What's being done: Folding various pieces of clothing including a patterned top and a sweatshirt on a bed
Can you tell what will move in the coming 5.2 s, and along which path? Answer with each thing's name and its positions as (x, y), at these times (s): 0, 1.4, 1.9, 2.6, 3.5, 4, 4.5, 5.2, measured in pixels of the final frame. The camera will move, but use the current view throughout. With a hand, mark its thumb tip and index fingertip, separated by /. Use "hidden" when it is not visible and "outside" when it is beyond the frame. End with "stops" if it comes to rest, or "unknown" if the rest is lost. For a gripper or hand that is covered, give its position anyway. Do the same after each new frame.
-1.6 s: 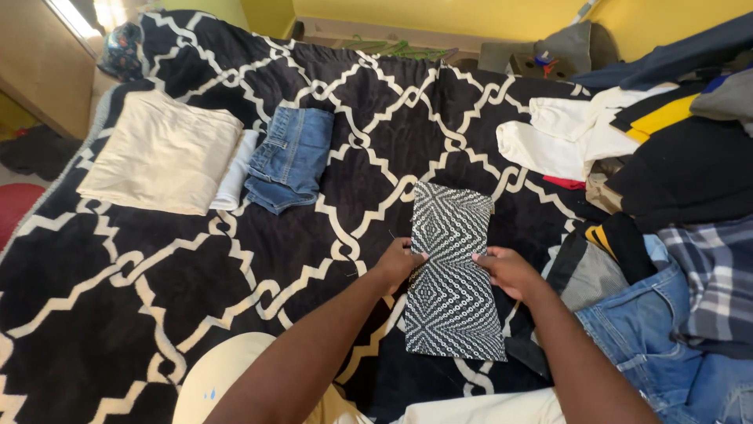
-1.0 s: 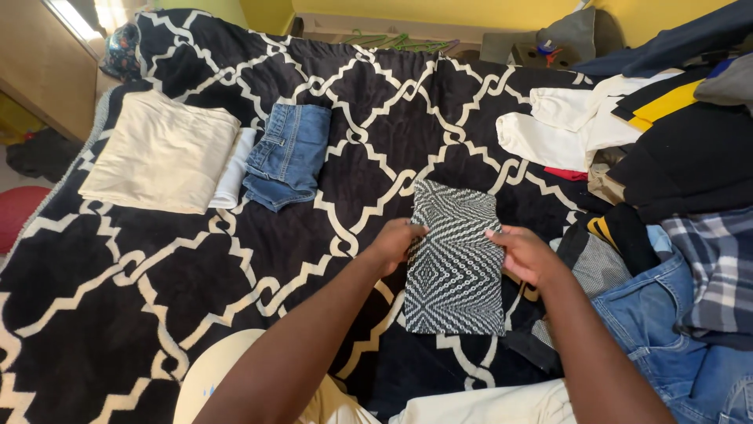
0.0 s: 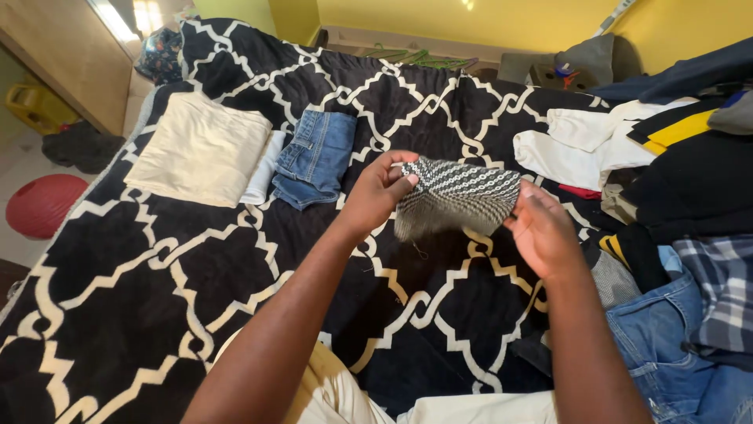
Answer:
black and white patterned top: (455, 198) (424, 259) stops
left hand: (416, 180)/(418, 159) (396, 232)/(398, 221) (395, 249)/(401, 240) (398, 238)/(380, 219) (404, 275)/(395, 272) (391, 249)/(380, 260) (404, 230)/(400, 224) (400, 224)/(394, 222)
right hand: (526, 194)/(512, 183) (442, 233)/(441, 217) (458, 274)/(458, 266) (466, 231)/(471, 218) (454, 263)/(458, 254) (464, 244)/(471, 238) (464, 233)/(462, 225) (464, 226)/(463, 220)

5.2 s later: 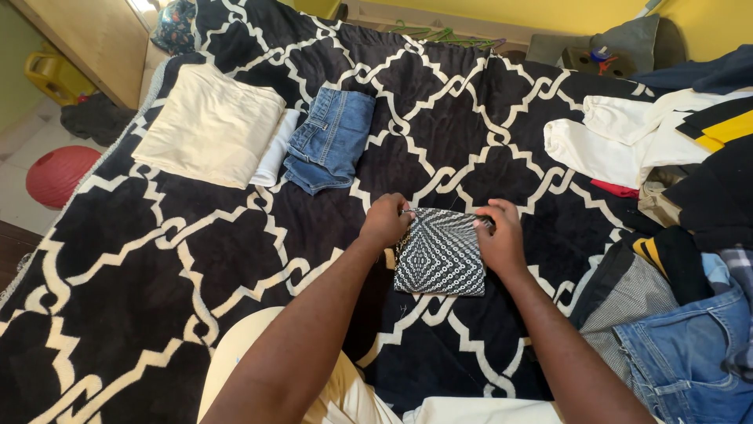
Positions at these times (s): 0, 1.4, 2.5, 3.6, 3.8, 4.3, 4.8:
black and white patterned top: (440, 252) (439, 249) (315, 111) (219, 124) stops
left hand: (413, 214)/(406, 212) (421, 238)/(398, 226) (283, 118)/(285, 108) (172, 129)/(123, 108) (224, 109)/(182, 85) (272, 120)/(215, 95) (391, 162)/(376, 129)
right hand: (482, 221)/(481, 213) (444, 245)/(461, 218) (480, 233)/(484, 216) (477, 234)/(473, 221) (479, 237)/(476, 225) (465, 247)/(470, 231) (462, 248)/(465, 231)

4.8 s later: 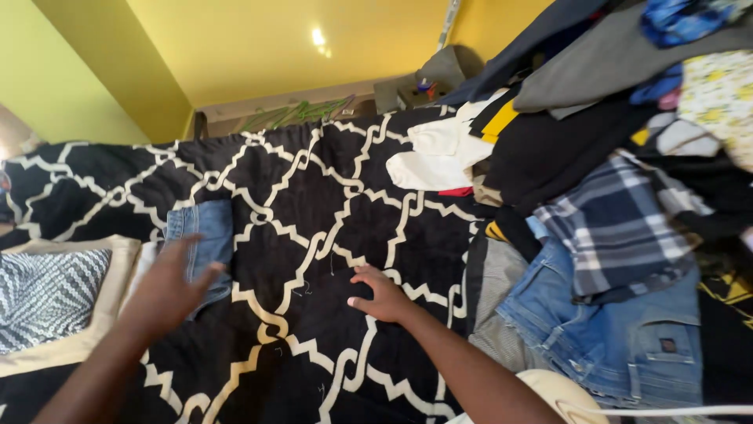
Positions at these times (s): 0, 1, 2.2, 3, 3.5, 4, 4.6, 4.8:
navy blue sweatshirt: (544, 38) (544, 38) (544, 38) (544, 38) outside outside outside (306, 217)
grey garment: (594, 65) (594, 65) (603, 55) (592, 88) stops
left hand: (223, 267)/(204, 241) (344, 355)/(339, 337) (346, 352)/(341, 332) (343, 356)/(339, 338) (341, 357)/(336, 339) (339, 359)/(334, 338) (345, 345)/(340, 326) (302, 297)/(338, 297)
right hand: (351, 299)/(351, 281) (588, 101)/(600, 87) outside (699, 51)/(688, 23) (752, 30)/outside outside outside (325, 316)/(310, 327)

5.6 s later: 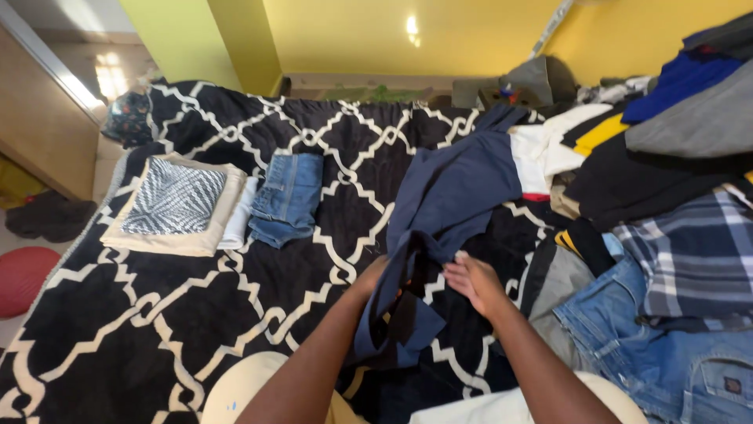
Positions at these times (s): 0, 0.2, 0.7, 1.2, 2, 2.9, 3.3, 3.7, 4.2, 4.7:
navy blue sweatshirt: (445, 206) (454, 211) (459, 216) (437, 222) (443, 230) (429, 257) (435, 261) (437, 274) (434, 265) (427, 268)
left hand: (411, 257)/(419, 254) (417, 277)/(421, 267) (391, 251)/(381, 238) (430, 307)/(426, 259) (400, 284)/(428, 270) (350, 232)/(361, 232) (352, 217)/(355, 224) (359, 244)/(360, 242) (331, 216)/(337, 222) (377, 229)/(379, 232)
right hand: (461, 254)/(456, 260) (460, 243)/(454, 258) (474, 241)/(487, 228) (431, 263)/(437, 244) (477, 247)/(506, 233) (507, 222)/(500, 219) (507, 229)/(505, 228) (507, 244)/(507, 246) (524, 257)/(524, 255) (469, 234)/(473, 231)

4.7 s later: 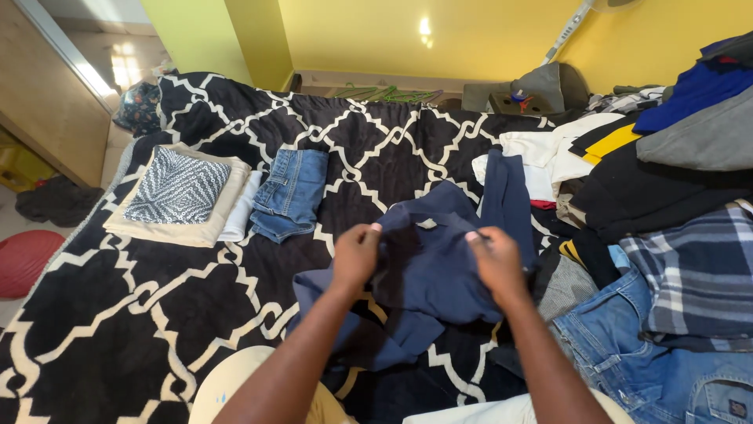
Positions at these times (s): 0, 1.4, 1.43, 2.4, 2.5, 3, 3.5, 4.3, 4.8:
navy blue sweatshirt: (426, 269) (425, 249) (425, 248) (427, 245) (427, 245) (424, 258) (430, 285) (420, 278) (416, 282)
left hand: (377, 227)/(379, 231) (411, 268)/(430, 242) (410, 272)/(430, 243) (416, 273)/(422, 248) (414, 274)/(422, 249) (408, 261)/(413, 251) (406, 309)/(436, 263) (390, 227)/(399, 226) (395, 248)/(394, 235)
right hand: (470, 237)/(475, 234) (443, 265)/(429, 249) (441, 264)/(427, 247) (426, 282)/(427, 246) (429, 279)/(429, 248) (441, 294)/(421, 253) (456, 329)/(421, 315) (453, 265)/(451, 242) (456, 273)/(452, 250)

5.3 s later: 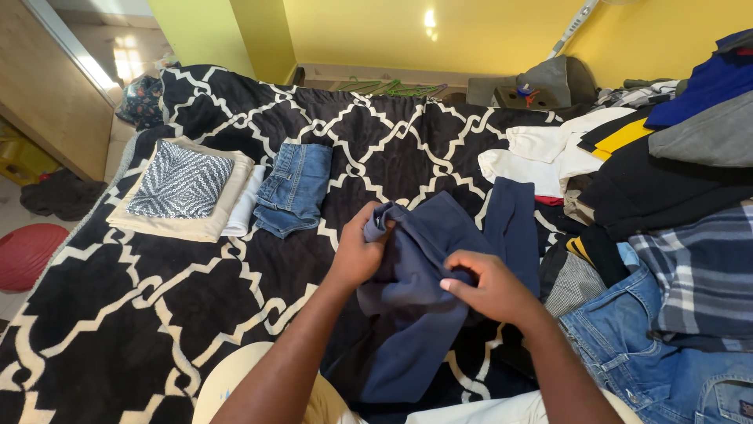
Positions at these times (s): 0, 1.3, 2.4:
navy blue sweatshirt: (418, 277) (437, 280) (427, 275)
left hand: (392, 218)/(394, 220) (366, 203)/(368, 201) (391, 191)/(390, 186)
right hand: (447, 282)/(443, 272) (483, 265)/(481, 265) (458, 283)/(461, 276)

